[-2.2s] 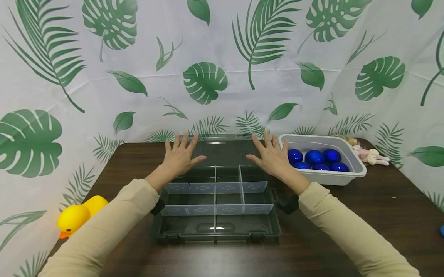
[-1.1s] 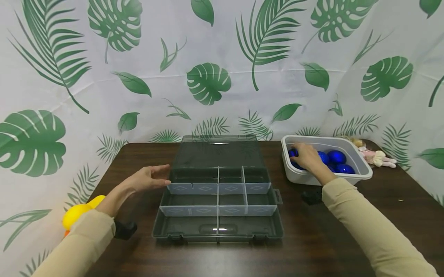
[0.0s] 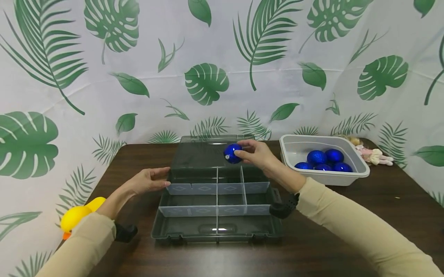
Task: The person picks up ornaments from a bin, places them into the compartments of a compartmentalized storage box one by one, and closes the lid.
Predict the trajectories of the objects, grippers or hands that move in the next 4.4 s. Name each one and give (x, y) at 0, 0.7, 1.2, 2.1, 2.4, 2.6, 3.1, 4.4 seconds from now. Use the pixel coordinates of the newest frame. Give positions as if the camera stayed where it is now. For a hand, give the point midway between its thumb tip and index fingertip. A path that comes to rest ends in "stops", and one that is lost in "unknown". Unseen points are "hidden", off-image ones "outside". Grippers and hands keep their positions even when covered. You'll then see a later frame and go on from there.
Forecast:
shiny blue ball ornament: (233, 153) (195, 180) stops
matte blue ball ornament: (304, 167) (304, 167) (302, 166) (299, 165) (298, 165) (299, 160) (275, 142) (231, 178)
right hand: (240, 148) (216, 165) (264, 147) (299, 164) (299, 164) (300, 154) (281, 135) (262, 151)

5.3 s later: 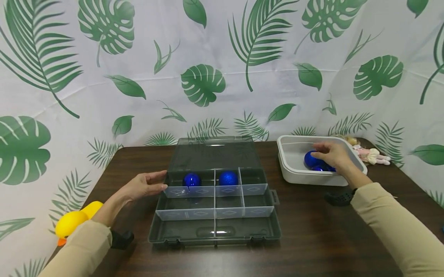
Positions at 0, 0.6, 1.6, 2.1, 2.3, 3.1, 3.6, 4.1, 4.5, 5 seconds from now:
matte blue ball ornament: (313, 159) (306, 160) (270, 144) (251, 167) (251, 174) (253, 179) stops
shiny blue ball ornament: (318, 169) (318, 169) (318, 169) (318, 169) (318, 169) (318, 169) (318, 169) (317, 167) (312, 165) (296, 143)
right hand: (314, 149) (309, 154) (276, 138) (256, 162) (254, 169) (283, 153) (317, 156) (316, 166) (312, 161) (299, 137)

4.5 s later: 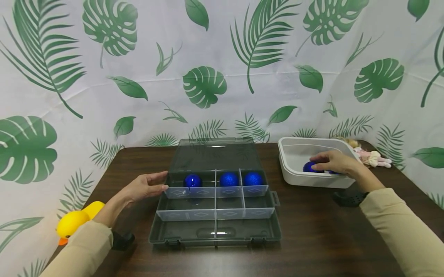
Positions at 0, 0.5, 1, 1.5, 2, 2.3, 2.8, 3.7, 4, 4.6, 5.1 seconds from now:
shiny blue ball ornament: (313, 167) (297, 145) (226, 157) (198, 185) (200, 197) (204, 202) stops
matte blue ball ornament: (331, 159) (331, 159) (331, 159) (331, 159) (331, 159) (331, 159) (331, 159) (330, 160) (327, 160) (313, 158) (306, 159)
right hand: (313, 163) (300, 139) (231, 151) (201, 178) (201, 192) (213, 180) (295, 146) (333, 147) (330, 149) (317, 153) (309, 154)

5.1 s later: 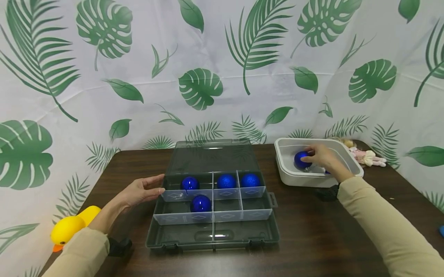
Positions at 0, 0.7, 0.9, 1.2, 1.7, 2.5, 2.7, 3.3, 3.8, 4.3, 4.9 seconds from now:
matte blue ball ornament: (302, 160) (258, 145) (232, 153) (221, 179) (223, 203) (228, 203) stops
shiny blue ball ornament: (328, 172) (328, 172) (328, 172) (328, 172) (328, 172) (328, 172) (328, 172) (336, 170) (334, 171) (324, 170) (312, 162)
right hand: (305, 154) (264, 141) (239, 149) (227, 173) (227, 194) (292, 152) (314, 151) (330, 157) (328, 164) (321, 168) (314, 155)

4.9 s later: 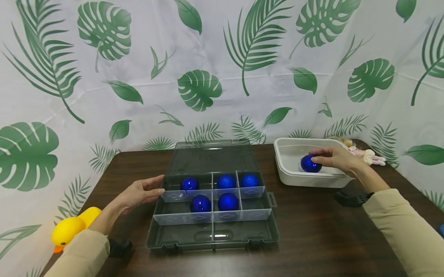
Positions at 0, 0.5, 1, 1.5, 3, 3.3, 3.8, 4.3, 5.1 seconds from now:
shiny blue ball ornament: (311, 163) (283, 164) (264, 196) (255, 201) (246, 202) stops
left hand: (166, 184) (166, 185) (167, 185) (166, 185) (170, 167) (168, 164) (164, 158) (158, 159) (157, 186)
right hand: (313, 155) (288, 154) (263, 187) (256, 196) (257, 163) (257, 161) (257, 155) (259, 156) (265, 180)

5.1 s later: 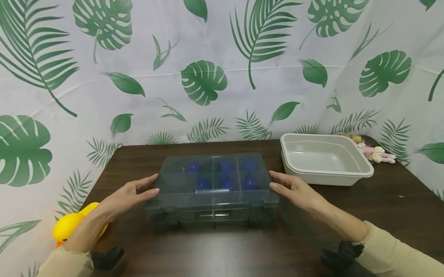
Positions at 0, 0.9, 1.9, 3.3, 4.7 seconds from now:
gray compartment storage box: (214, 189) (214, 168) stops
left hand: (159, 182) (172, 166) (249, 176) (249, 177) unknown
right hand: (272, 177) (265, 164) (265, 166) (258, 200) (253, 191)

